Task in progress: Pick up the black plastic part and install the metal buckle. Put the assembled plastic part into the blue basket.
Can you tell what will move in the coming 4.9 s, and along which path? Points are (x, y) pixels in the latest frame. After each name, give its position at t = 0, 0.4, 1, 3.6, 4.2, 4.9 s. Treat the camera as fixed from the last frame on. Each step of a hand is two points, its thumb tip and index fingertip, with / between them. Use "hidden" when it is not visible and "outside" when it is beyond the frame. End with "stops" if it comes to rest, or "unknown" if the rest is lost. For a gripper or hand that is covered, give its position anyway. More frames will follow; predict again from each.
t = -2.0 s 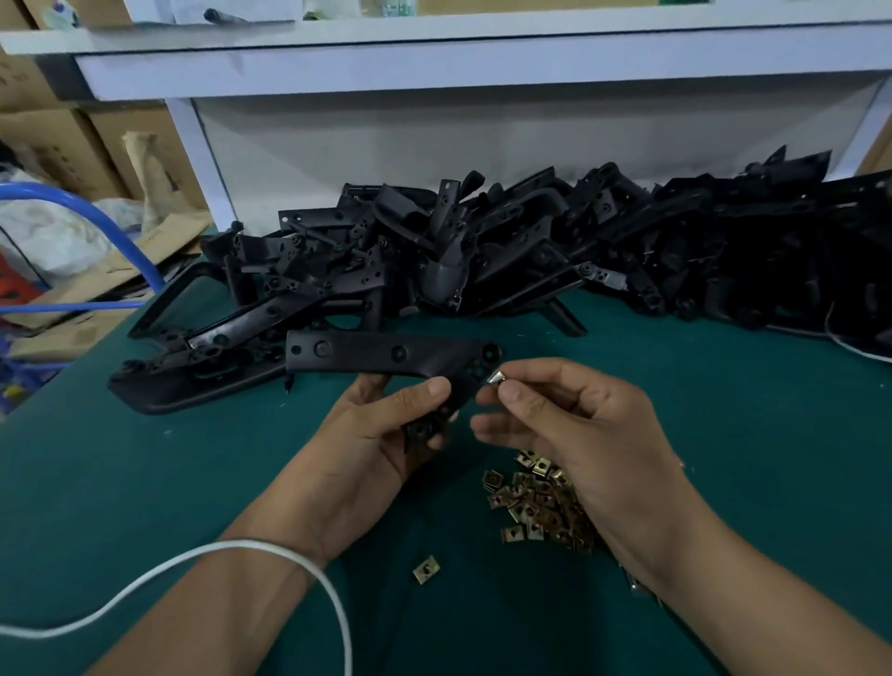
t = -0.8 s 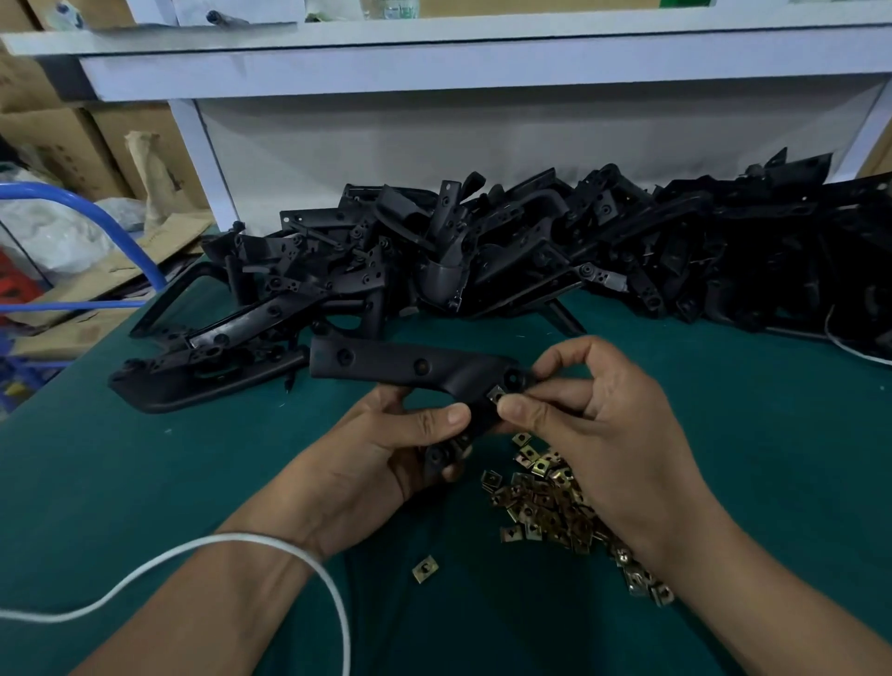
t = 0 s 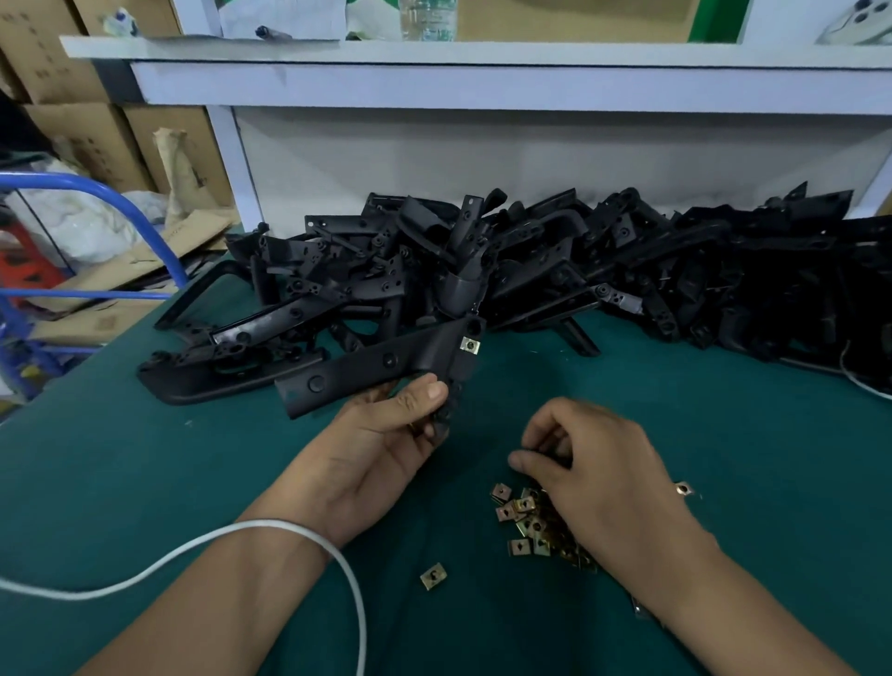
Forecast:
black plastic handle part: (404, 358) (424, 357) (424, 360) hidden hidden hidden
black plastic handle part: hidden hidden hidden hidden (538, 319) (423, 365)
brass metal buckle: (470, 346) (494, 344) (492, 342) hidden hidden hidden
left hand: (453, 394)/(439, 363) (466, 402)/(468, 373) (469, 403)/(471, 372) (399, 373)/(427, 379) (392, 379)/(405, 370) (432, 385)/(421, 339)
right hand: (510, 453)/(529, 452) (520, 411)/(508, 394) (517, 411)/(504, 396) (830, 614)/(801, 614) (567, 319)/(568, 304) (423, 524)/(412, 479)

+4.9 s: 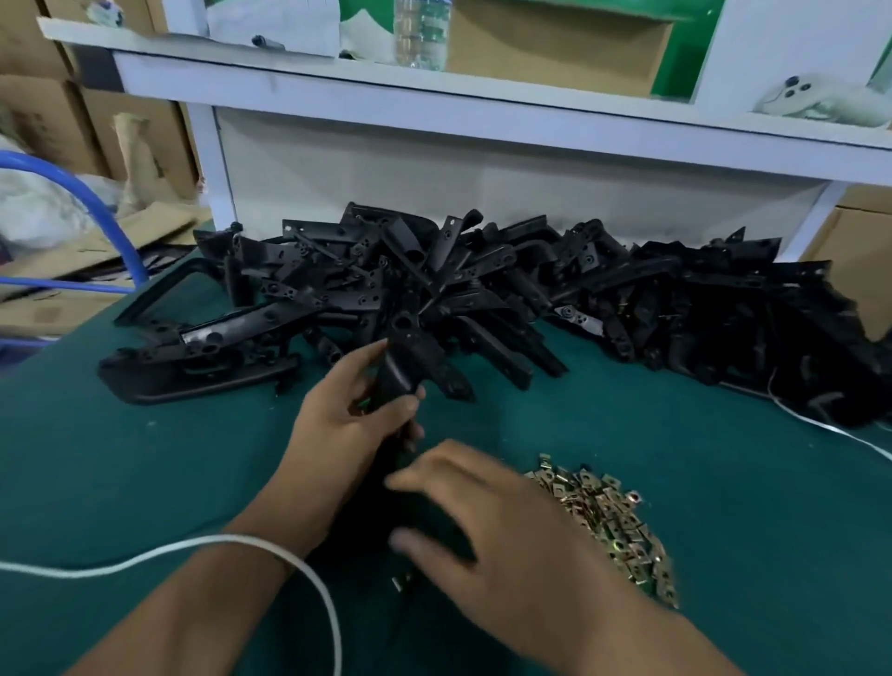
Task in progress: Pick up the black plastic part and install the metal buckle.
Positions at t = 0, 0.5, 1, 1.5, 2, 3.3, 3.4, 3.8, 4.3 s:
black plastic handle part: (401, 374) (389, 389) (433, 416) (430, 413) (428, 410) (447, 446) (447, 442) (444, 435) (443, 434)
left hand: (410, 394)/(401, 349) (408, 393)/(395, 342) (424, 431)/(446, 354) (424, 427)/(438, 355) (427, 428)/(439, 357) (459, 450)/(453, 376) (461, 452)/(462, 378) (460, 448)/(458, 390) (455, 444)/(454, 392)
right hand: (399, 527)/(389, 483) (459, 491)/(470, 487) (468, 489)/(474, 475) (461, 500)/(451, 482) (470, 480)/(471, 457) (493, 448)/(513, 410) (493, 451)/(514, 408) (492, 446)/(548, 398) (493, 442)/(534, 420)

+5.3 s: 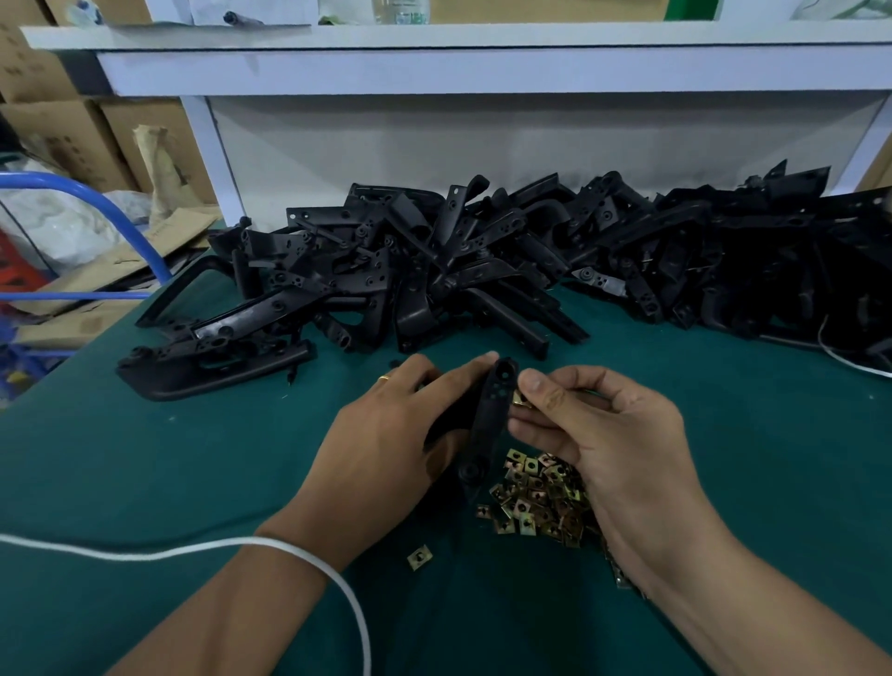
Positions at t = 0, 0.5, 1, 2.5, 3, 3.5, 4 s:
black plastic handle part: (481, 425) (494, 424) (471, 398) (427, 374) (442, 374) (457, 371) (474, 377)
brass metal buckle: (520, 397) (523, 396) (481, 368) (442, 341) (457, 344) (468, 341) (484, 345)
left hand: (459, 429)/(488, 347) (470, 430)/(487, 347) (440, 407)/(446, 324) (418, 387)/(420, 324) (419, 391)/(433, 318) (428, 393)/(440, 310) (432, 394)/(437, 315)
right hand: (535, 381)/(536, 384) (537, 379)/(543, 385) (525, 387)/(509, 351) (437, 468)/(440, 451) (492, 399)/(491, 389) (494, 382)/(480, 409) (503, 384)/(484, 402)

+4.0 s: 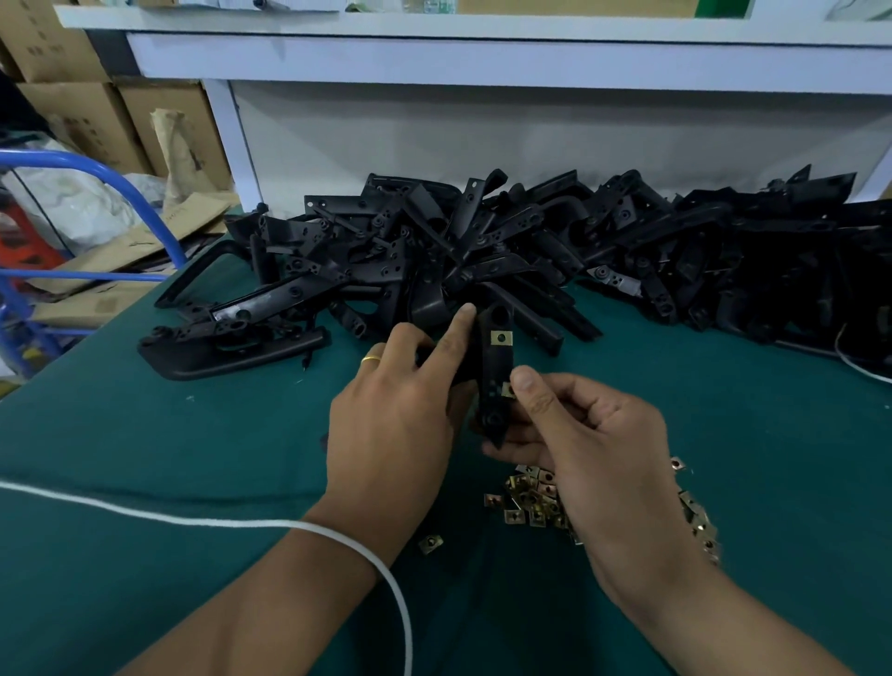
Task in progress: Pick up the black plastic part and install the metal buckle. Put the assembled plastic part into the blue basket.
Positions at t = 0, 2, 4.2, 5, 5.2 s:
black plastic handle part: hidden hidden (329, 285) (495, 402) (520, 400)
brass metal buckle: hidden hidden hidden (578, 375) (558, 384)

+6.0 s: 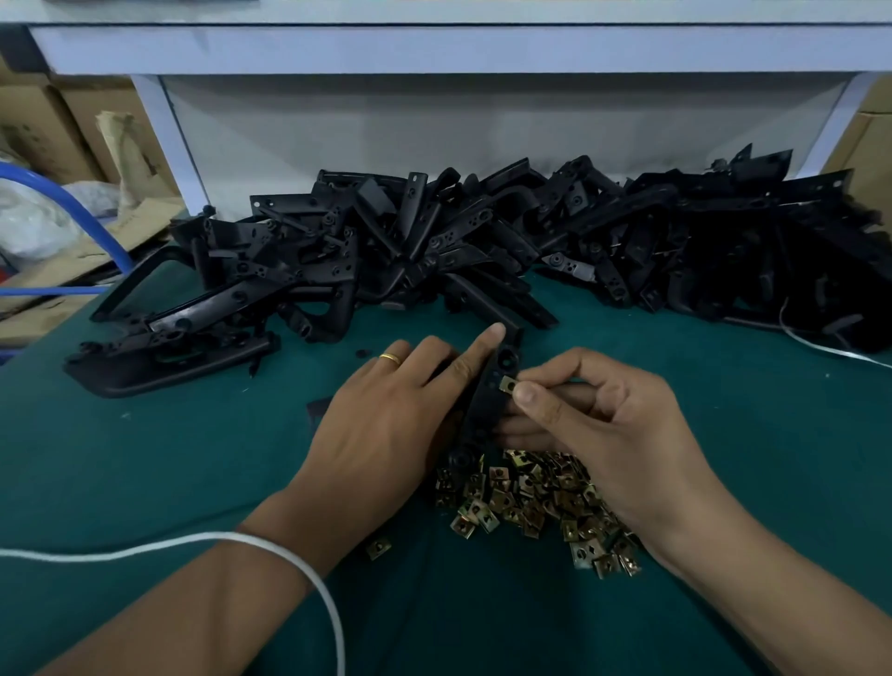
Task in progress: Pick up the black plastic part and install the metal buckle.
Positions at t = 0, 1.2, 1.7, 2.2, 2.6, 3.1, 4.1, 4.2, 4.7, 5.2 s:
black plastic handle part: (482, 406) (443, 392) (452, 405) (442, 367) (408, 382) (419, 358) (439, 336) (458, 339) (478, 358) (475, 355)
brass metal buckle: (509, 385) (474, 358) (471, 385) (457, 345) (409, 360) (416, 321) (450, 300) (467, 305) (487, 328) (483, 325)
brass metal buckle: hidden hidden hidden (501, 403) (495, 396) (480, 395) (540, 355) (533, 352) (506, 374) (504, 378)
left hand: (454, 409)/(485, 319) (446, 395)/(465, 332) (425, 402)/(452, 323) (427, 377)/(434, 294) (479, 395)/(467, 392) (474, 392)/(462, 403) (451, 384)/(456, 326) (439, 383)/(454, 300) (453, 390)/(458, 295) (450, 388)/(453, 292)
right hand: (524, 391)/(519, 388) (525, 388)/(510, 346) (467, 454)/(467, 459) (511, 402)/(497, 390) (507, 399)/(500, 391) (486, 398)/(482, 392) (552, 363)/(537, 343) (551, 362)/(538, 340) (520, 385)/(517, 369) (518, 390)/(513, 374)

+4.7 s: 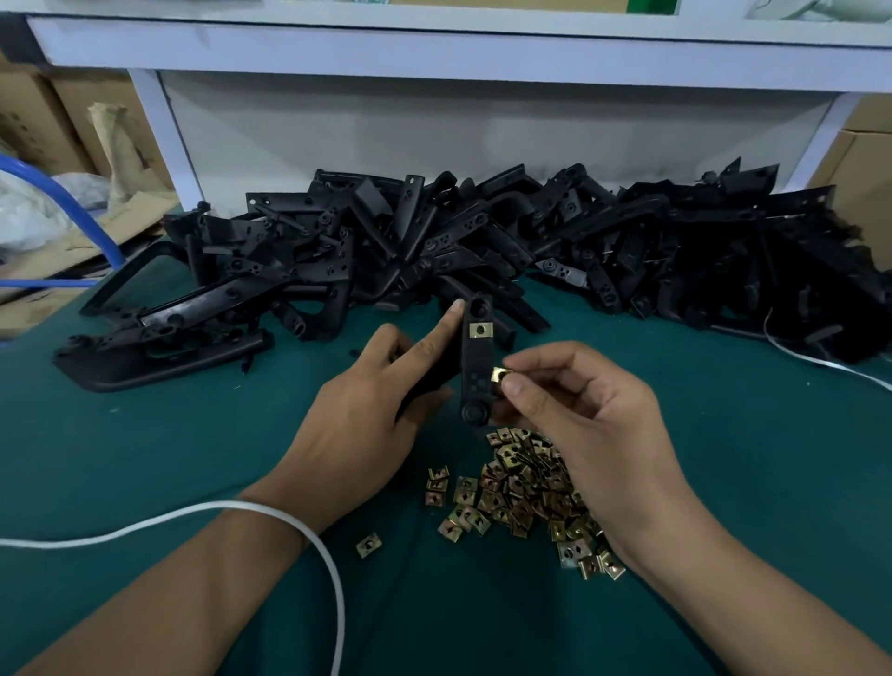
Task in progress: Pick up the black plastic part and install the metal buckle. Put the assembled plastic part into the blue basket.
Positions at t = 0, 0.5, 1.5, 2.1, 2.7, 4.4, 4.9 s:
black plastic handle part: (471, 360) (469, 356) (470, 361) (481, 369) (500, 405) hidden hidden
brass metal buckle: (481, 330) (477, 327) (480, 330) (496, 342) (524, 374) hidden hidden
brass metal buckle: (499, 376) (497, 380) (495, 383) (499, 394) (496, 423) hidden hidden
left hand: (446, 391)/(453, 298) (443, 389)/(448, 294) (444, 389)/(451, 296) (440, 389)/(459, 302) (455, 423)/(502, 331) unknown
right hand: (513, 387)/(510, 371) (510, 392)/(506, 377) (507, 394)/(505, 382) (511, 403)/(526, 390) (506, 432)/(513, 387) unknown

